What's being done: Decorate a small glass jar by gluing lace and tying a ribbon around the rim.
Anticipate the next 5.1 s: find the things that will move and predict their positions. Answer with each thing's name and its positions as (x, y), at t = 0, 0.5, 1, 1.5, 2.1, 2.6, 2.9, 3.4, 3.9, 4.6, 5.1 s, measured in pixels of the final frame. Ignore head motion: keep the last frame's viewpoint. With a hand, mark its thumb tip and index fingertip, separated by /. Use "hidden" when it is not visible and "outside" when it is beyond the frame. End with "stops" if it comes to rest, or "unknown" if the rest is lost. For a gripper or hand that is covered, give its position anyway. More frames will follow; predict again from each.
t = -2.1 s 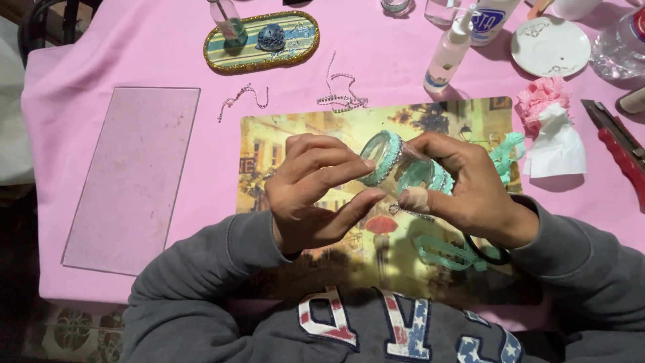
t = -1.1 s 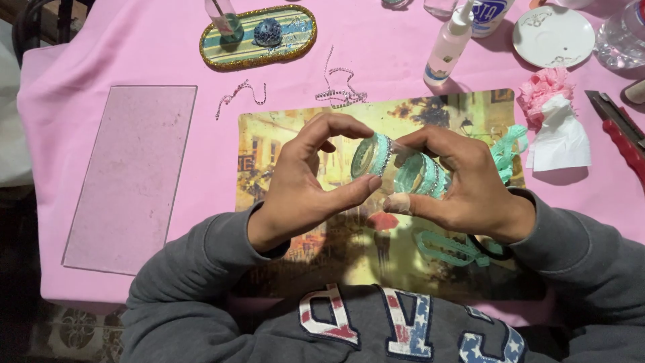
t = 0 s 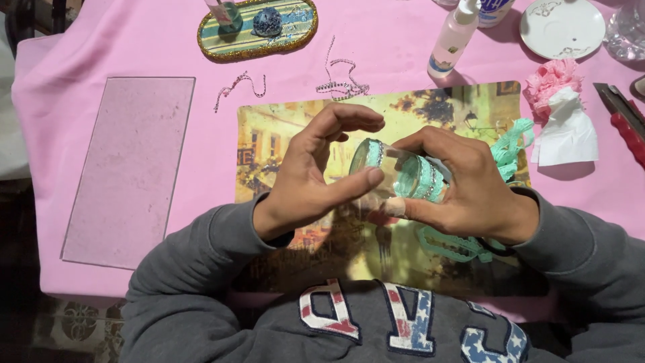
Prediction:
small glass jar with green lace trim: (397, 173) (400, 176) (408, 175) (417, 160) (419, 157) (414, 156) (424, 154) (429, 144) (437, 118) (441, 110) (445, 139)
left hand: (379, 169)/(376, 122) (391, 221)/(403, 152) (378, 256)/(390, 126) (390, 189)/(366, 144) (389, 178)/(373, 160) (391, 176)/(369, 156) (389, 184)/(366, 152) (390, 207)/(378, 200) (369, 168)/(391, 162) (360, 169)/(388, 154) (339, 98)/(335, 109)
right hand: (388, 202)/(395, 153) (401, 201)/(401, 174) (419, 180)/(402, 176) (435, 154)/(404, 181) (442, 126)/(384, 153) (434, 125)/(390, 163) (438, 108)/(387, 167) (446, 103)/(408, 175) (458, 75)/(408, 154) (485, 74)/(416, 143) (456, 92)/(427, 191)

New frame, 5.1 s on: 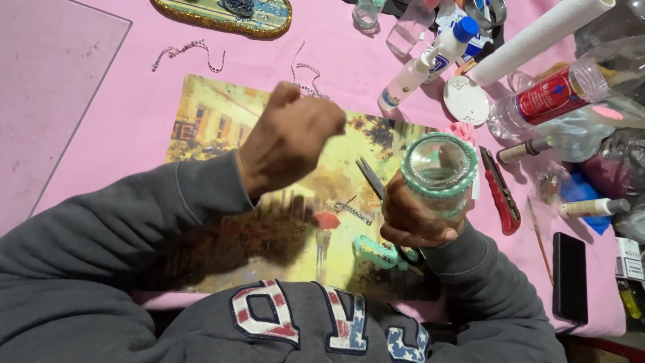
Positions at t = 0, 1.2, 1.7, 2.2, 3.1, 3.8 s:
small glass jar with green lace trim: (439, 176) (397, 146) (366, 166) (384, 170) hidden (329, 177)
left hand: (342, 126)/(332, 133) (338, 96)/(335, 96) (301, 153)/(352, 94) (326, 250)/(367, 180) (357, 189)/(331, 177) (282, 264)/(291, 281)
right hand: (448, 148)/(417, 212) (379, 180)/(416, 116) (355, 192)/(384, 143) (359, 191)/(386, 139) (361, 162)/(343, 151) (355, 217)/(348, 175)

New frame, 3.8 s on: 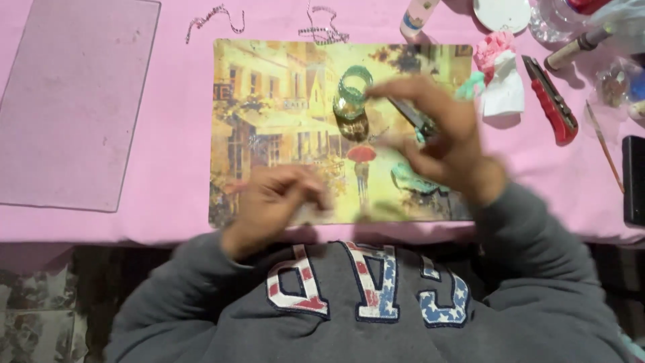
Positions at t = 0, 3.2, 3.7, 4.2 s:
left hand: (311, 187)/(322, 204) (357, 247)/(395, 191) (363, 231)/(384, 204) (358, 274)/(415, 208)
right hand: (377, 134)/(368, 92) (368, 254)/(385, 195) (337, 294)/(393, 201) (443, 232)/(457, 186)

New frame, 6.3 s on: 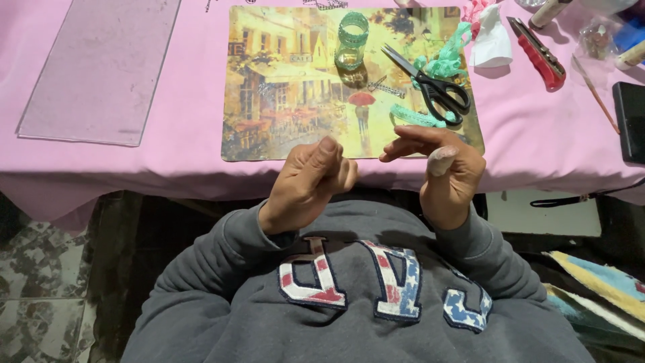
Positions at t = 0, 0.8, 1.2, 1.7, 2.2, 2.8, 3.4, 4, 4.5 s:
small glass jar with green lace trim: (352, 42) (352, 42) (352, 42) (352, 42) (352, 42) (352, 42) (352, 42) outside (350, 6)
short silver rhinestone chain: (387, 89) (387, 89) (370, 89) outside outside outside stops
long silver rhinestone chain: (328, 4) (328, 4) (328, 4) (328, 4) outside outside stops
left hand: (329, 138)/(327, 178) (327, 194)/(329, 139) (312, 159)/(318, 141) (293, 115)/(303, 121) (292, 102)/(301, 109) (300, 113)/(307, 114) (345, 33)/(336, 21) (369, 33)/outside (365, 42)/outside
right hand: (458, 148)/(400, 130) (413, 82)/(411, 72) (390, 92)/(390, 93) outside outside outside outside outside (372, 14)/outside

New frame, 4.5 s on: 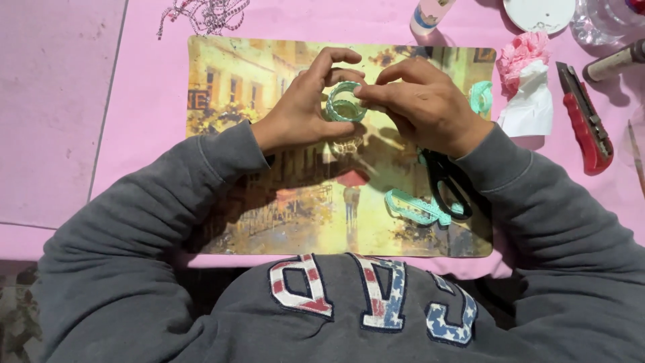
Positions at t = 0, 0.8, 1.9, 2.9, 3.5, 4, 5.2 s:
small glass jar with green lace trim: (346, 105) (338, 103) (338, 103) (348, 88) (363, 70) (364, 70) (386, 135)
left hand: (363, 127)/(358, 65) (360, 121)/(350, 46) (327, 86)/(349, 59) (354, 119)/(352, 35) (383, 72)/outside (384, 75)/outside (402, 128)/(389, 44)
right hand: (372, 103)/(360, 89) (398, 77)/(393, 60) (402, 104)/(378, 69) (424, 78)/(402, 65) (606, 98)/(449, 104) (433, 220)/(418, 105) (444, 182)/(456, 186)

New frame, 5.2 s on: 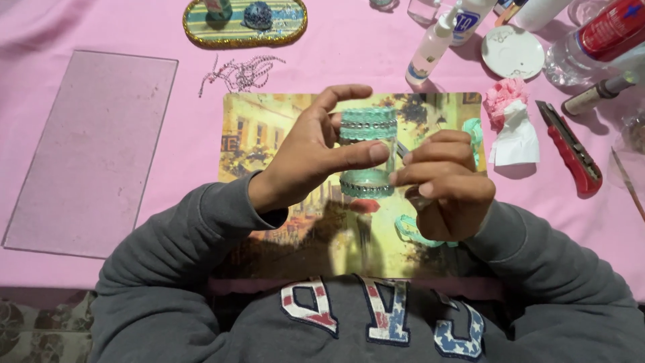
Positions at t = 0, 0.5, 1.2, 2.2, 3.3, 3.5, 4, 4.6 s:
small glass jar with green lace trim: (367, 152) (368, 156) (366, 154) (368, 148) (352, 121) (350, 116) (358, 118) (358, 118)
mint green lace ribbon: (416, 232) (416, 232) (416, 232) (416, 232) (416, 232) (415, 216) (432, 172) (448, 121)
left hand: (382, 150)/(371, 93) (383, 150)/(379, 106) (384, 148)/(380, 105) (364, 161)/(383, 87) (348, 141)/(360, 79) (348, 143)/(355, 70) (419, 168)/(414, 129) (416, 132)/(415, 130)
right hand: (420, 192)/(429, 194) (407, 192)/(412, 200) (402, 194)/(397, 192) (478, 212)/(462, 178) (430, 192)/(426, 169) (415, 211)/(419, 195) (431, 134)/(428, 125) (533, 48)/(511, 51)

